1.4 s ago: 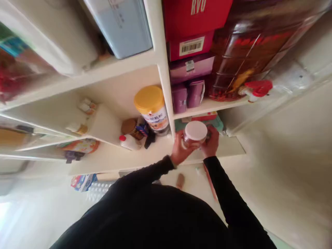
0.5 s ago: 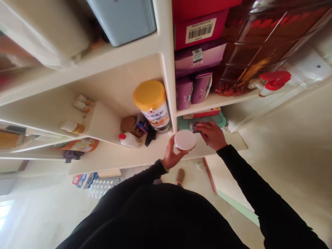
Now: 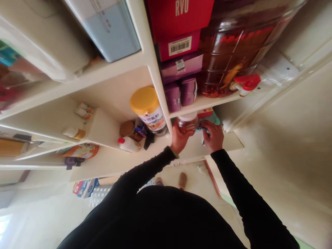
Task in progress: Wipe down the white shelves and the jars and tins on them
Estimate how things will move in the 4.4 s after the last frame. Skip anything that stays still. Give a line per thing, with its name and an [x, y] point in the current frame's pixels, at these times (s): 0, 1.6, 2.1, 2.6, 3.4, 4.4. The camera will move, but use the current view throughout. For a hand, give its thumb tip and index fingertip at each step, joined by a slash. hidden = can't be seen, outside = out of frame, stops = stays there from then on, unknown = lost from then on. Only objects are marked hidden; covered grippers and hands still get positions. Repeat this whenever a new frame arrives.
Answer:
clear jar with white lid: [187, 122] [182, 130] [182, 130] [182, 130] hidden hidden
grey cleaning cloth: [204, 133] [168, 162] [155, 161] [139, 149] [134, 150] [129, 151]
white bottle with red cap: [128, 144] [125, 148] [129, 146] [130, 150] [130, 154] [128, 156]
left hand: [194, 131]/[184, 119] [139, 149]/[125, 149] [141, 146]/[128, 148] [142, 148]/[130, 147] [142, 157]/[134, 147] [140, 158]/[132, 150]
right hand: [203, 129]/[199, 126] [166, 155]/[169, 150] [156, 150]/[155, 150] [138, 145]/[139, 138] [123, 144]/[128, 143] [124, 157]/[132, 146]

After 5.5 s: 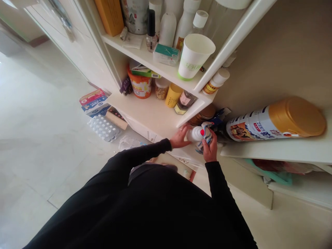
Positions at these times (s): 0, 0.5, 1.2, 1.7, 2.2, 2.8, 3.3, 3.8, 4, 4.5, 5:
grey cleaning cloth: [205, 136] [196, 142] [197, 139] [204, 139] [188, 145] [174, 158] [178, 152] [169, 122] [170, 120] [165, 127] [161, 123]
white bottle with red cap: [197, 134] [197, 134] [197, 132] [197, 134] [181, 134] [174, 140] [165, 132] [143, 122] [139, 125] [138, 120] [137, 123]
left hand: [191, 143]/[194, 128] [195, 141]/[197, 127] [196, 141]/[200, 127] [197, 141]/[198, 127] [185, 144]/[181, 125] [181, 150]/[172, 128] [173, 141]/[161, 120] [154, 128]/[135, 112] [149, 131]/[131, 115] [148, 127]/[130, 111] [147, 130]/[129, 115]
right hand: [203, 139]/[207, 129] [189, 147]/[196, 138] [205, 139]/[209, 128] [194, 144]/[207, 137] [193, 141]/[192, 136] [182, 133]/[168, 136] [171, 128]/[167, 136] [159, 130]/[168, 120] [157, 122]/[163, 114] [158, 131]/[157, 123] [155, 129]/[155, 120]

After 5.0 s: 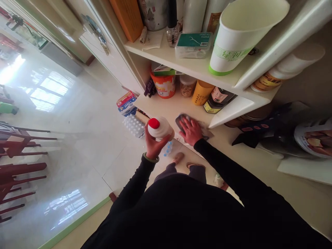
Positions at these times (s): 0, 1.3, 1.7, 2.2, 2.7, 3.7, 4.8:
grey cleaning cloth: [187, 124] [196, 126] [196, 128] [183, 113] [182, 120] [222, 137] [243, 157]
white bottle with red cap: [159, 128] [164, 127] [159, 130] [152, 135] [162, 118] [195, 99] [196, 100]
small jar with gold-brown lid: [253, 115] [253, 115] [253, 115] [253, 115] [253, 115] [253, 115] [255, 104]
left hand: [170, 135]/[152, 120] [175, 133]/[160, 119] [169, 136]/[153, 122] [163, 140]/[147, 128] [173, 126]/[156, 110] [203, 107]/[188, 92] [258, 117]/[259, 96]
right hand: [180, 131]/[179, 120] [185, 125]/[195, 119] [187, 120]/[200, 115] [172, 117]/[177, 107] [166, 125]/[163, 115] [201, 132]/[214, 121] [237, 151]/[240, 142]

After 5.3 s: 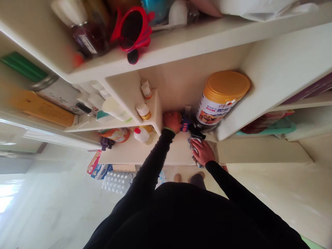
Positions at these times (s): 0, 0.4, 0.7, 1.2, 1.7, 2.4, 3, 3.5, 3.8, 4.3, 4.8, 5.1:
grey cleaning cloth: [200, 149] [201, 150] [201, 150] [201, 152] [201, 152] [201, 152] [201, 151] [201, 154] [202, 154] [202, 153] [186, 146] [172, 141]
small jar with gold-brown lid: [173, 119] [176, 134] [177, 141] [179, 139] [178, 139] [177, 140] [178, 141] [179, 143] [179, 143] [181, 143] hidden hidden
left hand: [180, 125]/[175, 115] [183, 137]/[178, 128] [187, 144]/[180, 136] [188, 136]/[185, 129] [188, 139]/[188, 129] [188, 141]/[184, 129] [187, 142]/[187, 130] [190, 145]/[187, 131] [189, 144]/[183, 132] [189, 147]/[180, 131] [187, 148]/[170, 132] [183, 147]/[174, 135]
right hand: [193, 149]/[190, 142] [195, 149]/[190, 142] [195, 149]/[191, 142] [195, 150]/[191, 142] [195, 149]/[191, 142] [195, 150]/[191, 142] [195, 149]/[192, 142] [194, 150]/[192, 143] [195, 150]/[192, 143] [202, 146]/[201, 144] unknown

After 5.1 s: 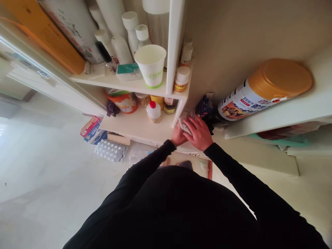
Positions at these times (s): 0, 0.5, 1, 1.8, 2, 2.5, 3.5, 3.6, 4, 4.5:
grey cleaning cloth: [186, 124] [182, 125] [192, 128] [201, 130] [198, 133] [204, 130] [190, 123] [187, 124] [196, 126] [204, 143]
small jar with gold-brown lid: hidden hidden [187, 127] [189, 127] [188, 127] [191, 131] [190, 130] [190, 130] [190, 130] [186, 136]
left hand: [191, 133]/[186, 119] [192, 133]/[190, 123] [195, 135]/[185, 117] [196, 136]/[185, 116] [196, 137]/[182, 119] [196, 142]/[187, 120] [196, 139]/[192, 122] [197, 137]/[192, 122] [197, 141]/[188, 120] [191, 148]/[178, 125]
right hand: [184, 132]/[183, 120] [183, 130]/[179, 121] [192, 133]/[189, 124] [199, 122]/[198, 120] [198, 128]/[200, 123] [203, 128]/[202, 121] [190, 133]/[189, 123] [185, 130]/[184, 120] [194, 119]/[195, 118] [200, 130]/[200, 133]

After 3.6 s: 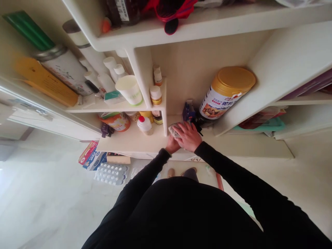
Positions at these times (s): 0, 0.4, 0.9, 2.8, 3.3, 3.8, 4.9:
grey cleaning cloth: [176, 131] [185, 131] [197, 145] [175, 144] [175, 142] [175, 141] [175, 139]
small jar with gold-brown lid: [181, 136] [181, 135] [176, 142] [158, 130] stops
open dark blue carton: [189, 111] [189, 111] [189, 111] [188, 111] [182, 129] [158, 140] [146, 127]
left hand: [189, 141]/[181, 128] [190, 145]/[177, 127] [183, 152]/[168, 133] [193, 118]/[186, 111] [184, 136]/[180, 123] [165, 145]/[158, 138] [156, 149]/[146, 141]
right hand: [175, 136]/[173, 127] [181, 125]/[183, 124] [190, 134]/[192, 136] [174, 146]/[173, 144] [174, 146]/[172, 138] stops

